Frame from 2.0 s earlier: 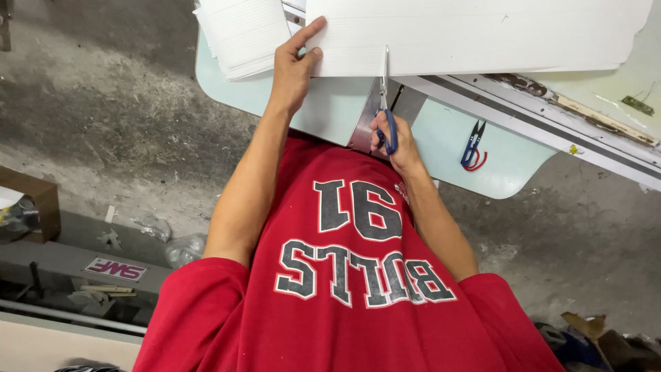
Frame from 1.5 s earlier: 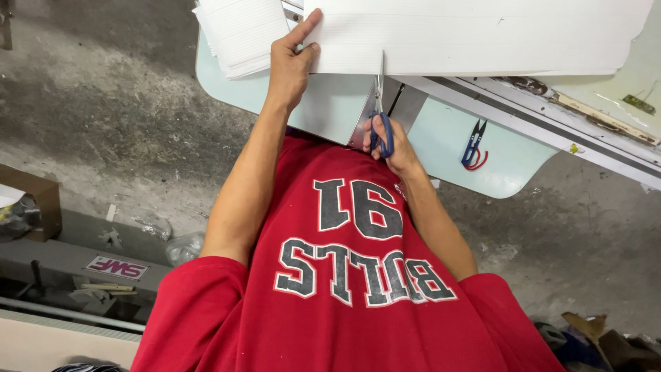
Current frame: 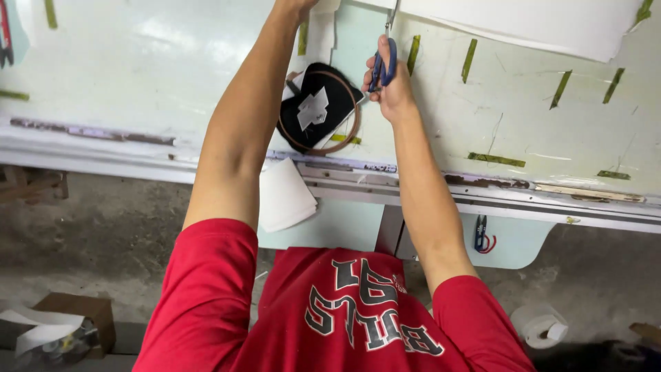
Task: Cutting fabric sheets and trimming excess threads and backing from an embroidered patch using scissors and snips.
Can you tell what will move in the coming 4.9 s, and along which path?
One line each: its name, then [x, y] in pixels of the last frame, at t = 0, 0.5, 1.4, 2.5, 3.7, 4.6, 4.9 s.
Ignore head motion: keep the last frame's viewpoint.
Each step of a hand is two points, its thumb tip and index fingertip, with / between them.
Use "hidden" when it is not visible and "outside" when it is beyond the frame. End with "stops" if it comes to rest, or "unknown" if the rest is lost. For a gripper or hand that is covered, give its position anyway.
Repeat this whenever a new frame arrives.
blue-handled scissors: [386, 41] [411, 66] [385, 232] [365, 222] [490, 208] [501, 205] [475, 238]
long white backing strip: hidden hidden [447, 187] [455, 203] [467, 205] [477, 213] [467, 213]
right hand: [384, 36]/[369, 64] [402, 71]/[386, 91] [380, 241]/[375, 252] [360, 225]/[359, 241] [465, 205]/[467, 205] [477, 201]/[477, 199] [473, 252]/[457, 252]

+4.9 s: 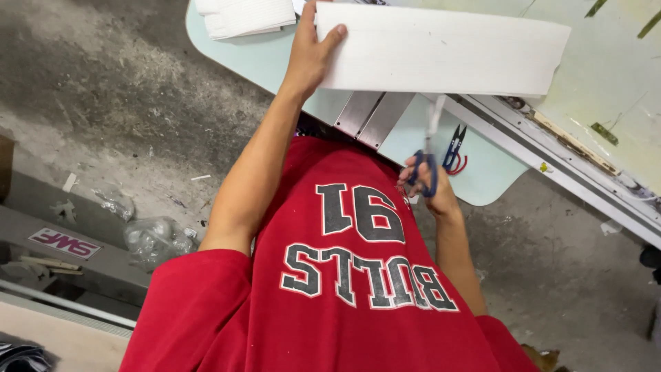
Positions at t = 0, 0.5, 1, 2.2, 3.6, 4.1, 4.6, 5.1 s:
blue-handled scissors: [430, 148] [380, 120] [378, 122] [369, 109] [460, 129] [467, 122] [398, 140] [391, 111]
long white backing strip: [439, 52] [435, 55] [429, 58] [422, 82] [454, 78] [456, 81] [443, 45] [433, 52]
left hand: [343, 28]/[333, 5] [337, 29]/outside [327, 56]/[324, 13] [314, 95]/[327, 68] [383, 81]/[385, 54] [375, 77]/[368, 78] [365, 34]/[369, 27] [355, 38]/[361, 33]
right hand: [422, 161]/[405, 162] [376, 132]/[367, 143] [375, 132]/[366, 146] [363, 117]/[357, 135] [428, 121]/[433, 128] [434, 108]/[439, 111] [393, 156]/[382, 155] [389, 126]/[372, 133]

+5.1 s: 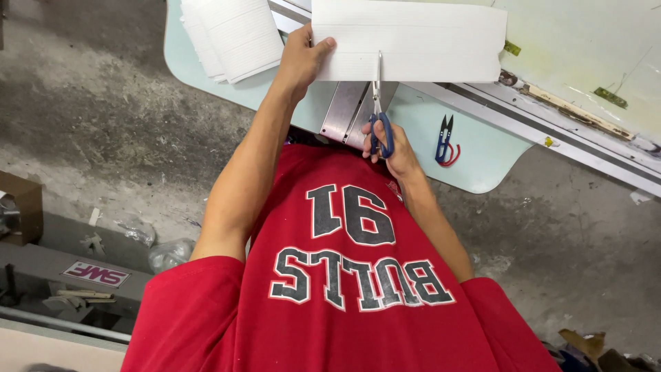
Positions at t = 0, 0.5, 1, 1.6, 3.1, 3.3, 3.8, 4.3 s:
blue-handled scissors: [378, 107] [374, 113] [371, 111] [374, 99] [468, 104] [474, 91] [506, 95] [504, 109]
long white backing strip: [408, 42] [406, 46] [403, 65] [413, 67] [411, 68] [413, 71] [420, 80] [433, 109]
left hand: [331, 40]/[337, 34] [330, 45]/[334, 39] [329, 61]/[334, 54] [326, 72]/[329, 72] [351, 87]/[341, 79] [354, 73]/[358, 65] [388, 70]/[387, 38] [412, 105]/[411, 84]
right hand: [377, 123]/[363, 132] [369, 126]/[364, 140] [367, 122]/[359, 137] [367, 105]/[360, 124] [431, 108]/[440, 107] [433, 93]/[450, 94] [478, 101]/[487, 113] [474, 119]/[495, 127]

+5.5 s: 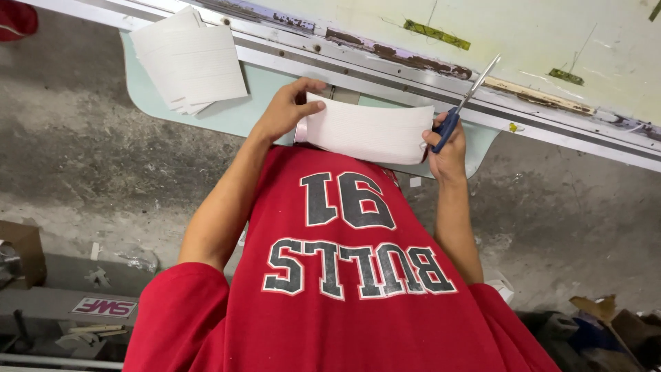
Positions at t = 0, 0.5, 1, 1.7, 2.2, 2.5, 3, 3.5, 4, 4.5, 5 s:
blue-handled scissors: [461, 106] [454, 114] [480, 94] [426, 143] [377, 136] [364, 122] [358, 119] [357, 124] [359, 123] [357, 119] [355, 117]
long white backing strip: [369, 129] [372, 131] [375, 109] [346, 76] [366, 57] [363, 62] [360, 63] [361, 71] [363, 70] [361, 68] [358, 66]
left hand: [324, 107]/[324, 86] [327, 124]/[320, 79] [324, 107]/[324, 61] [300, 69]/[317, 30] [317, 57]/[328, 31] [311, 65]/[323, 39] [327, 96]/[336, 112] [344, 88]/[338, 88] [348, 86]/[340, 84] stops
right hand: [419, 134]/[437, 120] [425, 136]/[437, 127] [453, 111]/[462, 106] [415, 156]/[410, 152] [375, 154]/[361, 146] [362, 133]/[350, 143] [355, 130]/[345, 141] [349, 133]/[343, 145] [352, 134]/[344, 139] [351, 129]/[339, 134] [349, 125]/[340, 136]

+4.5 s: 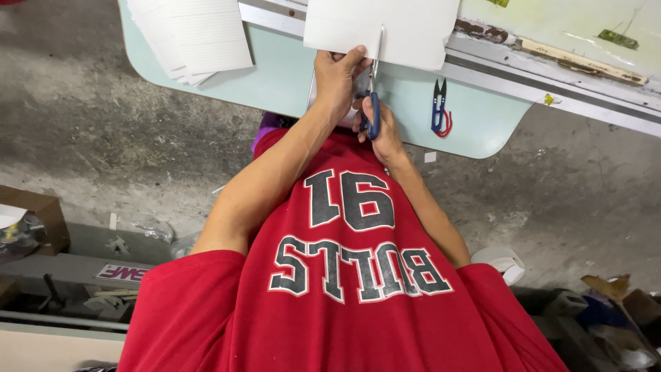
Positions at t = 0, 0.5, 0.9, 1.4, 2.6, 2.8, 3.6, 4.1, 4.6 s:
blue-handled scissors: [373, 88] [371, 86] [369, 88] [369, 81] [486, 49] [476, 41] [343, 26] [129, 2] [126, 45]
long white backing strip: [380, 28] [377, 26] [375, 25] [376, 37] [405, 64] [405, 64] [311, 34] hidden hidden
stack of white backing squares: [193, 37] [193, 37] [193, 37] [193, 37] [193, 37] [193, 37] [193, 37] [163, 33] [98, 62]
left hand: [362, 46]/[351, 51] [361, 45]/[354, 48] [358, 47]/[354, 52] [356, 62]/[354, 77] [395, 104]/[387, 107] [356, 50]/[331, 39] [290, 49]/[257, 18] [142, 18]/[123, 12] [105, 72]/[71, 53]
right hand: [366, 99]/[353, 106] [364, 96]/[354, 107] [359, 98]/[354, 114] [360, 89]/[353, 107] [445, 56]/[454, 75] [438, 55]/[451, 75] [341, 42]/[356, 36] [201, 41]/[219, 27] [214, 58]/[225, 40]

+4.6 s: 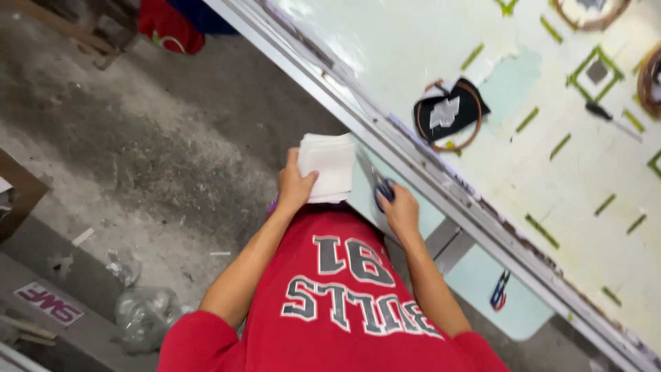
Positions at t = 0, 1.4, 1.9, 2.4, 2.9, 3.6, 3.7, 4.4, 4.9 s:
blue thread snips with red loop: [500, 290] [500, 290] [500, 290] [500, 290] [500, 290] [500, 290] [500, 290] [500, 290] [483, 272]
stack of white backing squares: [326, 167] outside outside outside outside hidden hidden hidden hidden
round embroidery hoop with black patch: [449, 114] hidden hidden hidden hidden hidden hidden [444, 104] [507, 181]
left hand: [317, 171]/[304, 151] outside outside outside outside outside [108, 61]/[116, 81] [404, 97]/[416, 103] [502, 157]/[500, 148]
right hand: [378, 192]/[389, 185] outside outside outside outside [224, 179]/[230, 178] [239, 184]/[244, 184] [401, 268]/[405, 270] [471, 273]/[480, 274]

